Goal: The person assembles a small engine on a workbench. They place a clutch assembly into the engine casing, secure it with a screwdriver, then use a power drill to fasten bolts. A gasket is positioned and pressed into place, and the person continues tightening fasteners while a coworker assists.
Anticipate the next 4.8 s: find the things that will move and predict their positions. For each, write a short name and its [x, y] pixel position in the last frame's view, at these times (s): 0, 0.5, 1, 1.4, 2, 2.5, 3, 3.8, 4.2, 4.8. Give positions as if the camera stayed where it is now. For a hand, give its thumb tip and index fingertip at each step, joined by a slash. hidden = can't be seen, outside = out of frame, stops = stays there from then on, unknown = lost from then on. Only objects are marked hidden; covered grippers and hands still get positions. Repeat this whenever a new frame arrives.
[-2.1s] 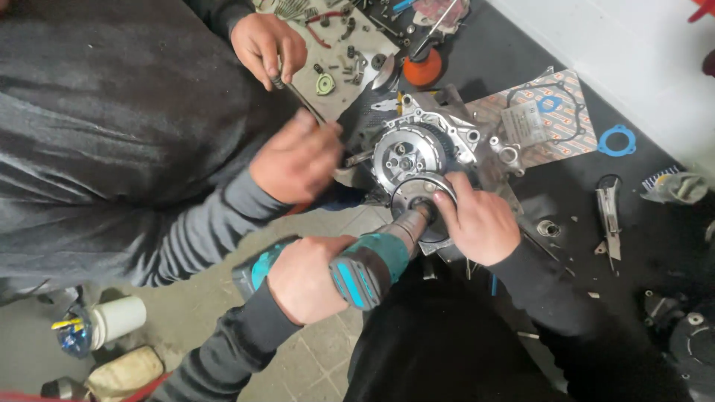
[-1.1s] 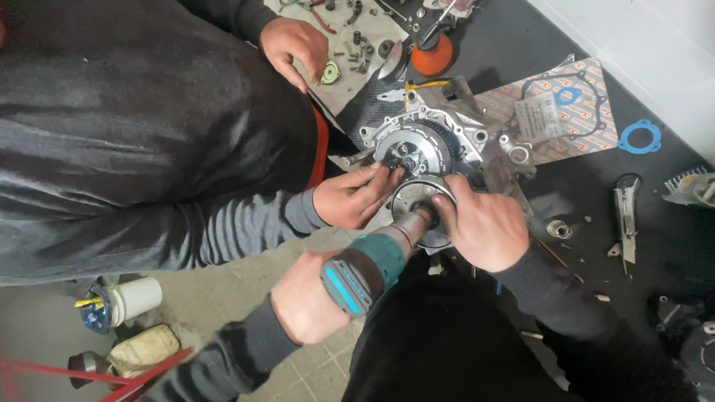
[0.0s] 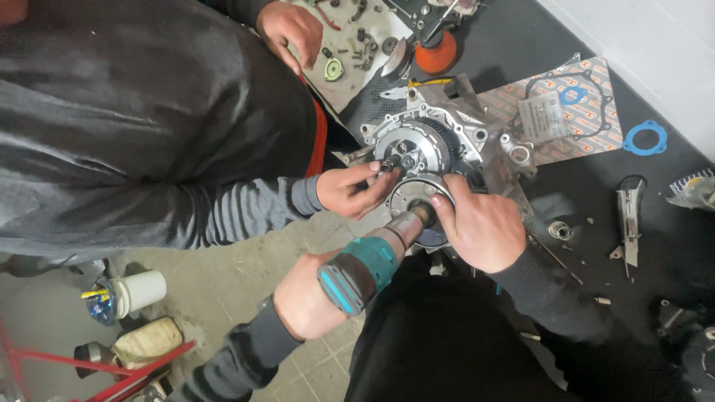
teal cordless impact driver: [362, 268] [366, 274] [370, 271] [375, 275] [380, 278] [393, 269] [384, 262] [385, 258] [379, 241] [320, 326]
steel driver socket: [421, 212] [422, 213] [423, 213] [426, 218] [428, 217] [430, 207] [424, 204] [423, 203] [421, 198] [409, 243]
engine casing with clutch assembly: [433, 163] [431, 162] [432, 161] [435, 166] [436, 164] [436, 158] [437, 156] [439, 156] [434, 151] [491, 180]
left hand: [362, 166]/[382, 169] [374, 174]/[387, 156] [375, 187]/[368, 170] [329, 163]/[323, 163] [314, 130]/[315, 129] [303, 127]/[306, 126] [370, 280]/[366, 258] [369, 279]/[363, 256] [371, 268]/[367, 248] [306, 95]/[316, 105]
right hand: [434, 198]/[447, 181] [436, 203]/[447, 183] [439, 207]/[454, 182] [442, 205]/[452, 180] [425, 190]/[444, 180] [422, 175]/[436, 172] [422, 174]/[436, 174] [423, 174]/[436, 171] [430, 168]/[438, 161] [358, 294]/[332, 277]

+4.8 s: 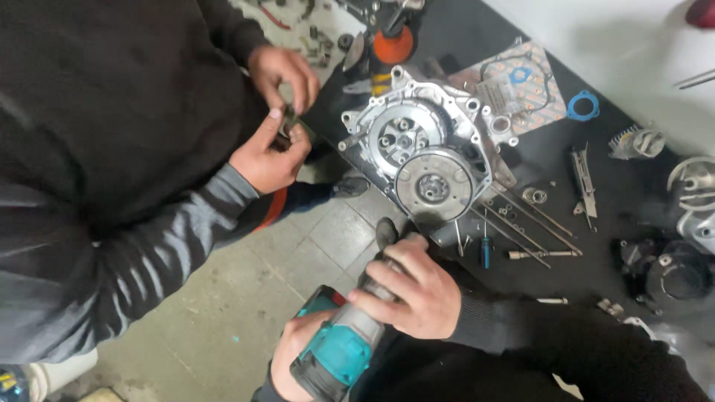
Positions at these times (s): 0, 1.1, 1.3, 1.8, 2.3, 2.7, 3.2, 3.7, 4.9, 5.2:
teal cordless impact driver: [341, 348] [344, 361] [370, 370] [488, 385] [595, 401] [520, 355] [628, 336] [657, 358] [614, 324] [614, 324]
steel driver socket: [414, 240] [430, 269] [464, 289] [530, 355] [573, 337] [600, 325] [628, 313] [681, 339] [645, 324] hidden
blue-handled screwdriver: [486, 246] [486, 246] [486, 246] [486, 246] [486, 246] [486, 246] [486, 246] [486, 246] [487, 258] [433, 285]
left hand: [269, 102]/[284, 112] [358, 351]/[359, 323] [374, 357]/[379, 328] [461, 366]/[471, 345] [549, 383]/[547, 364] [506, 341]/[504, 329] [605, 320]/[610, 294] [617, 332]/[636, 316] [495, 274]/[483, 255] [438, 295]/[434, 281]
right hand: [376, 304]/[352, 293] [385, 323]/[362, 303] [408, 333]/[393, 313] [497, 360]/[501, 338] [568, 359]/[574, 342] [616, 304]/[612, 286] [619, 319]/[628, 300] [618, 332]/[623, 311] [572, 362]/[573, 343] [517, 341]/[518, 321]

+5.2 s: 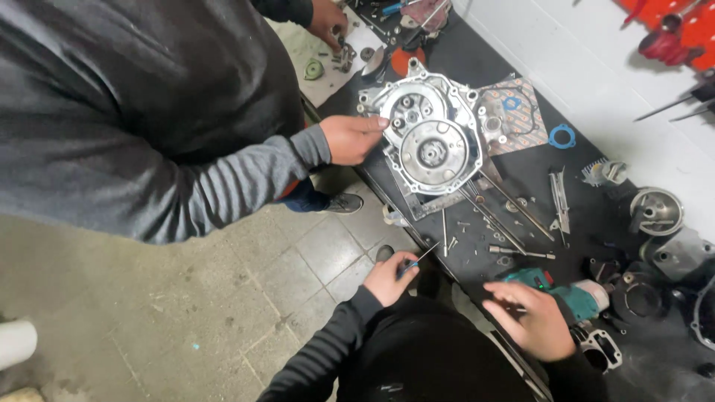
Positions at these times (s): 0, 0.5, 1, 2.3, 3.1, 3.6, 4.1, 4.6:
blue-handled screwdriver: [412, 265] [365, 197] [399, 138] [428, 135] [425, 134] stops
engine casing with clutch assembly: [430, 133] [430, 133] [420, 140] [423, 152] [426, 148] [425, 151] stops
left hand: [416, 269]/[414, 258] [364, 204]/[365, 193] [400, 147]/[394, 140] [412, 121]/[426, 105] [420, 119]/[426, 103] [403, 106]/[433, 103] [417, 124]/[424, 111] [421, 134]/[425, 124]
right hand: [487, 307]/[489, 287] [452, 177]/[473, 143] [442, 154]/[452, 120] [437, 153]/[449, 124] [436, 152]/[445, 123] [435, 152]/[445, 121] [433, 153]/[441, 123] [433, 155]/[440, 123]

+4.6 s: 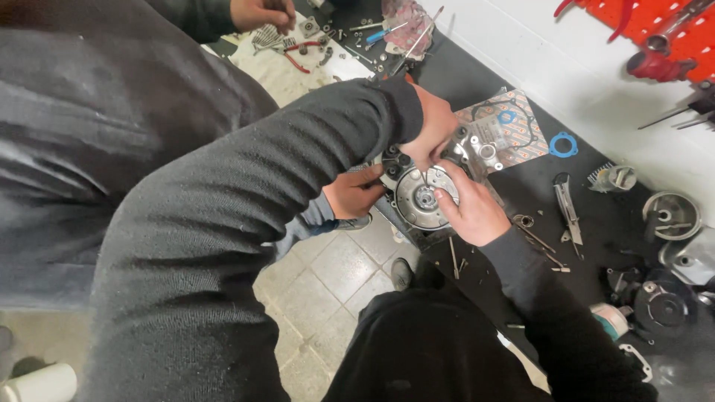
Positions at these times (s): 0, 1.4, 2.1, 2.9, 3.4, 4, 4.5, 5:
blue-handled screwdriver: [425, 174] [424, 176] [422, 174] [425, 301] [434, 314] [470, 295] [488, 273] [488, 273]
engine casing with clutch assembly: [426, 181] [427, 182] [425, 183] [430, 166] [418, 171] stops
left hand: [424, 172]/[427, 160] [422, 173]/[428, 162] [430, 172]/[432, 156] [430, 323]/[425, 309] [431, 328]/[437, 313] [482, 315]/[470, 294] [368, 340]/[355, 337] [333, 350]/[325, 354]
right hand: [437, 192]/[441, 160] [438, 199]/[440, 166] [437, 196]/[438, 165] [449, 188]/[447, 157] [476, 333]/[477, 320] outside outside [438, 379]/[439, 362]

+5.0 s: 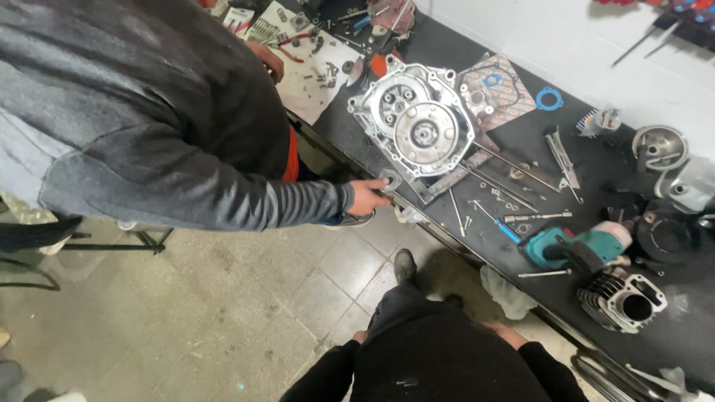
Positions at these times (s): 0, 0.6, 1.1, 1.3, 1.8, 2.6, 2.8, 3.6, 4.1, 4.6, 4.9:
round metal cover plate: [390, 179] [404, 184] [409, 203] [438, 230] [470, 216] [474, 181] [468, 178] [435, 141] [468, 137] stops
blue ring gasket: [549, 99] [549, 99] [549, 99] [549, 99] [549, 99] [557, 79] [563, 82] [566, 140] [467, 157] stops
left hand: [375, 317]/[367, 324] [399, 188]/[394, 193] [395, 212]/[399, 208] [420, 231]/[422, 225] [462, 215]/[464, 207] [470, 184]/[465, 176] [463, 179]/[458, 170] [434, 154]/[424, 139] [458, 146]/[455, 125] [470, 147]/[460, 117] [466, 143]/[455, 118]
right hand: [483, 335]/[481, 320] [478, 314]/[479, 311] [473, 262]/[468, 257] [455, 229]/[443, 227] [536, 174]/[532, 156] [557, 73]/[580, 56] [566, 71]/[585, 60] [575, 106]/[564, 109] [469, 121]/[462, 96] [481, 126]/[480, 110] [482, 127]/[477, 107]

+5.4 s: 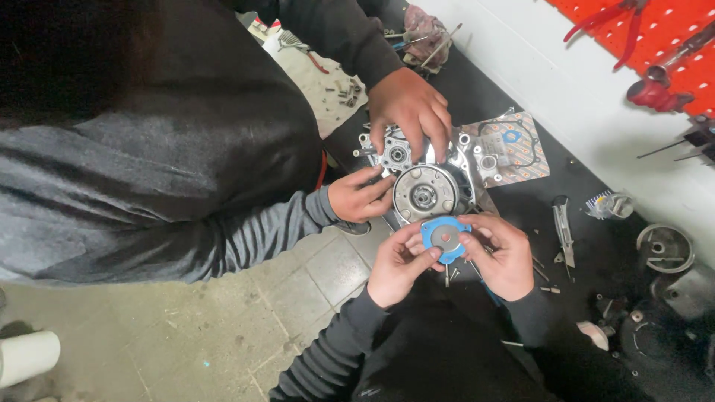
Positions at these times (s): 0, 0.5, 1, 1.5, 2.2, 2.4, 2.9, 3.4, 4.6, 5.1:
round metal cover plate: [445, 238] [443, 237] [443, 235] [443, 235] [442, 237] [443, 237] [444, 239] [446, 241] [437, 257] [444, 259]
left hand: [435, 252]/[436, 222] [431, 250]/[434, 222] [431, 249]/[436, 220] [430, 246]/[437, 219] [430, 248]/[436, 223] [431, 248]/[437, 223] [431, 249]/[437, 224] [431, 247]/[439, 226] [416, 256]/[427, 259] [424, 265]/[428, 260]
right hand: [462, 238]/[460, 221] [461, 238]/[461, 219] [461, 236]/[460, 217] [461, 236]/[461, 218] [462, 236]/[457, 222] [463, 236]/[458, 223] [464, 237]/[459, 223] [464, 239]/[461, 225] [466, 279]/[453, 268] [475, 267]/[471, 249]

